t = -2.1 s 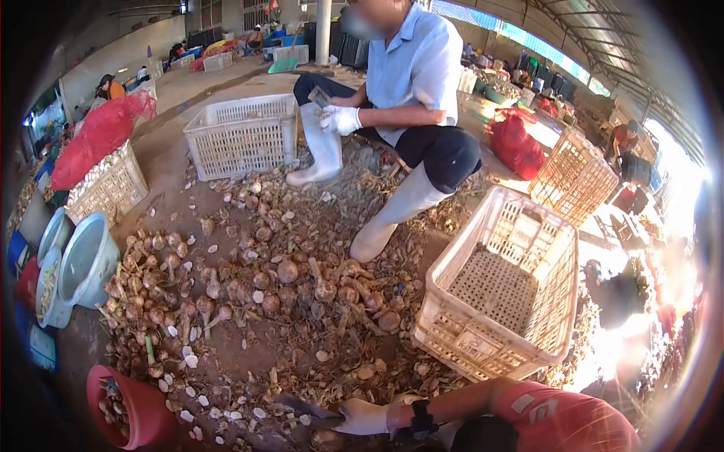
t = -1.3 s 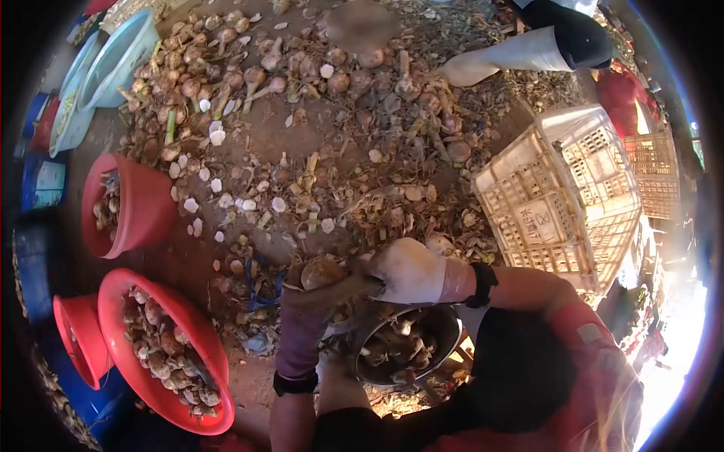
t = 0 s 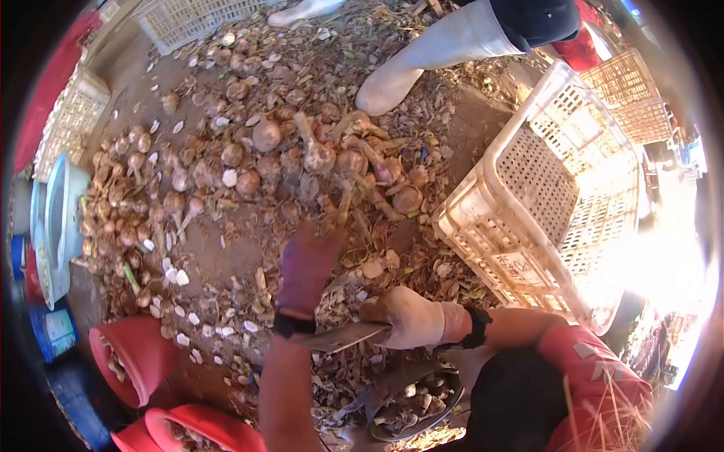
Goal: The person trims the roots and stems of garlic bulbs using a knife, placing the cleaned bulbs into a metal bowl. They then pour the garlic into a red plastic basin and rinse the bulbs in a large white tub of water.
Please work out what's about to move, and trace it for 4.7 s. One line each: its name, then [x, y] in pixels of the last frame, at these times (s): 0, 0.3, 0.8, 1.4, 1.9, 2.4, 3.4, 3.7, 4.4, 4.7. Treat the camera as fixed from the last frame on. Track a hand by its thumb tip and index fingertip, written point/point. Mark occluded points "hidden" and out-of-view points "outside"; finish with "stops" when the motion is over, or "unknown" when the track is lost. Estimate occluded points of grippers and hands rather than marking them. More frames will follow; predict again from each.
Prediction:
knife: [345, 337] [349, 300] [311, 362] [320, 393] [329, 418] [333, 395] [346, 328] [316, 358] [291, 357] [310, 395]
garlic bulb with long stem: [352, 164] [346, 197] [297, 371] [308, 418] [254, 404] [335, 430] hidden hidden hidden hidden
garlic bulb: hidden hidden hidden hidden hidden hidden [332, 244] [300, 341] [298, 383] [302, 384]
left hand: [342, 239]/[321, 230] [341, 257]/[338, 259] [315, 385]/[298, 361] [320, 420]/[305, 398] [252, 410]/[249, 384] [332, 417]/[313, 407] [335, 256]/[328, 240] [312, 353]/[308, 339] [314, 391]/[286, 368] [321, 393]/[307, 382]
right hand: [366, 337]/[370, 326] [374, 303]/[377, 296] [342, 364]/[342, 349] [349, 368]/[342, 358] [352, 411]/[346, 402] [362, 365]/[361, 356] [378, 329]/[381, 319] [346, 349]/[347, 340] [315, 377]/[320, 368] [337, 386]/[332, 374]

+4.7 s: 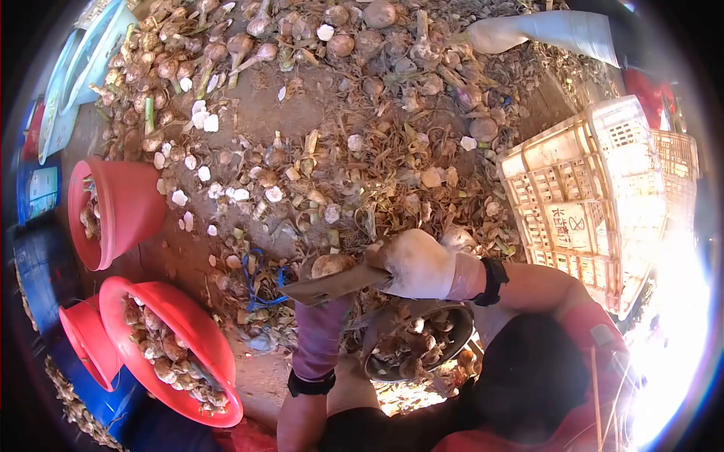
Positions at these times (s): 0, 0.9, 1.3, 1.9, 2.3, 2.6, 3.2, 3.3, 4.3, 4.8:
knife: [337, 285] [416, 192] [435, 175] [394, 233] [388, 235] [433, 186] [425, 169] [427, 174] [362, 190] [345, 287]
garlic bulb with thick stem: [424, 54] [424, 54] [424, 54] [424, 54] [424, 54] [424, 54] [424, 54] [424, 54] [370, 229] [338, 268]
left hand: [353, 286]/[337, 269] [392, 89]/[387, 66] [360, 139]/[350, 131] [243, 294]/[252, 289] [176, 175]/[181, 162] [410, 75]/[395, 57] [381, 112]/[378, 92] [401, 106]/[398, 87] [375, 267]/[354, 219] [356, 296]/[331, 266]
right hand: [378, 280]/[375, 264] [443, 209]/[446, 202] [449, 195]/[448, 192] [401, 248]/[402, 241] [406, 250]/[408, 240] [442, 199]/[443, 192] [443, 184]/[447, 182] [446, 187]/[449, 184] [380, 233]/[377, 224] [387, 287]/[384, 270]

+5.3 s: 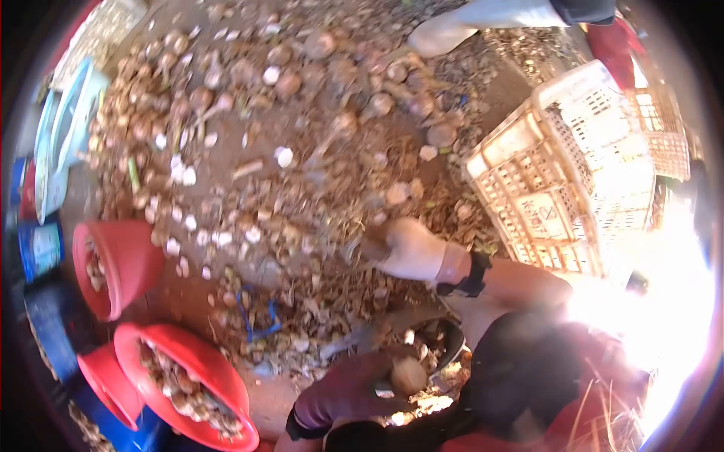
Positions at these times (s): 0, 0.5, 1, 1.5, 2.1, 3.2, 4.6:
knife: [351, 252] [389, 188] [346, 242] [322, 294] [332, 220] [381, 217] [305, 328]
garlic bulb: hidden [342, 118] [351, 197] [310, 270] [293, 306] hidden hidden
round garlic bulb: [441, 134] [441, 134] [441, 134] [441, 134] [441, 134] [441, 134] [305, 306]
left hand: [412, 403]/[416, 360] [347, 125]/[327, 114] [356, 231]/[345, 197] [331, 298]/[303, 264] [314, 329]/[282, 287] [435, 178]/[437, 155] [315, 323]/[295, 294]
right hand: [370, 254]/[372, 243] [412, 203]/[417, 198] [385, 245]/[391, 234] [363, 285]/[360, 269] [350, 254]/[351, 243] [413, 217]/[423, 204] [349, 315]/[335, 296]

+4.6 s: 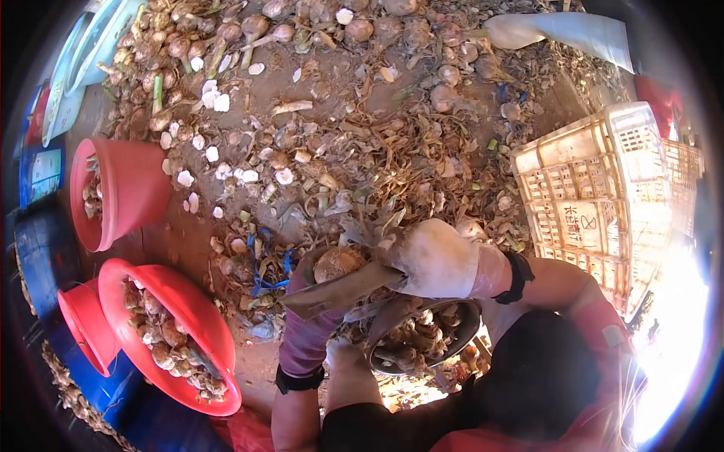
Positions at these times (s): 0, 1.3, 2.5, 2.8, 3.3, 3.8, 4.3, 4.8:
knife: [343, 289] [380, 233] [460, 186] [459, 166] [370, 216] [339, 285] [350, 286] [353, 216]
round garlic bulb: [337, 266] [302, 259] hidden hidden hidden hidden hidden hidden
garlic bulb: hidden hidden hidden [442, 118] [366, 224] [327, 264] [331, 279] [330, 315]
left hand: [354, 285]/[331, 249] [311, 282]/[283, 236] [465, 112]/[465, 87] [442, 140]/[436, 129] [372, 237]/[362, 209] [343, 288]/[317, 255] [343, 304]/[317, 277] [349, 330]/[316, 290]
right hand: [398, 282]/[386, 258] [396, 244]/[400, 238] [481, 193]/[492, 185] [484, 179]/[484, 173] [411, 221]/[414, 216] [390, 275]/[387, 262] [393, 259]/[386, 246] [393, 233]/[403, 217]

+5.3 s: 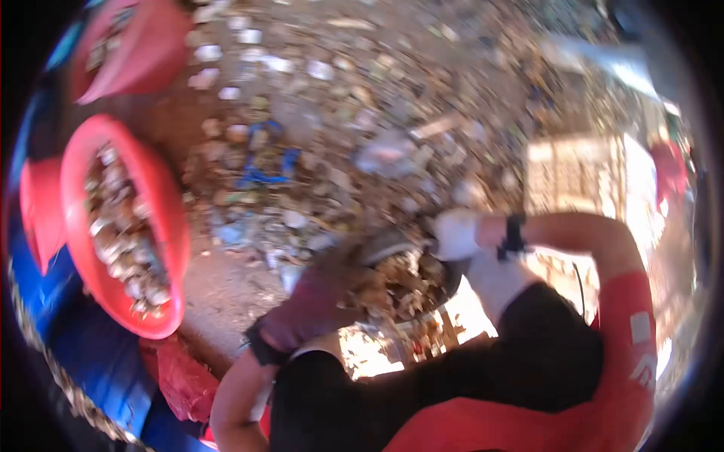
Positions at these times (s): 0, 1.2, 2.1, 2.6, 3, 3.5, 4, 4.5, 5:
knife: [390, 164] hidden [412, 146] [390, 121] [401, 81] [386, 102] [380, 103] [382, 97] [370, 118]
garlic bulb with green stem: outside outside outside outside outside outside [277, 128] stops
left hand: [366, 311]/[377, 274] [163, 275]/[136, 275] [160, 267]/[155, 271] [237, 150]/[214, 131] [229, 74]/[209, 62] outside outside outside outside

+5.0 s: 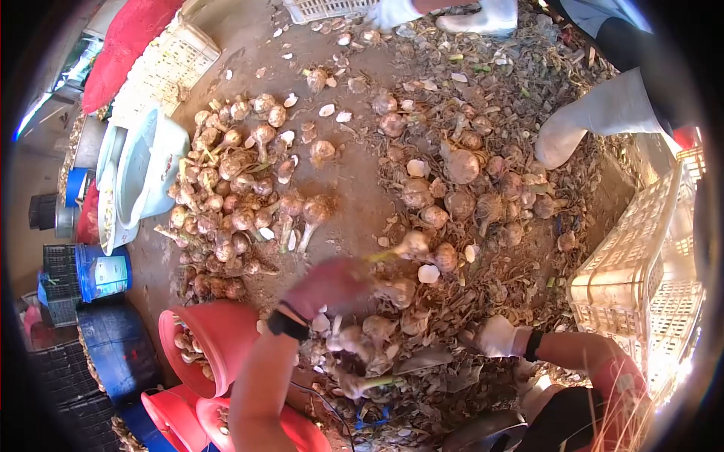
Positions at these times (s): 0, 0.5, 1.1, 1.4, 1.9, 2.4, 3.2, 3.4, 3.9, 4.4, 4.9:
knife: [428, 358] [432, 352] [433, 355] [429, 357] [460, 381] [506, 339] outside hidden outside hidden hidden
left hand: [370, 282]/[358, 270] [340, 256]/[320, 237] [280, 272]/[269, 259] [392, 208]/[372, 183] [445, 324]/[447, 293] [339, 390]/[325, 372] outside outside outside outside outside
right hand: [474, 342]/[462, 331] [473, 341]/[465, 329] [478, 341]/[468, 331] [474, 342]/[465, 332] [503, 359]/[491, 351] [532, 348]/[534, 337] outside unknown

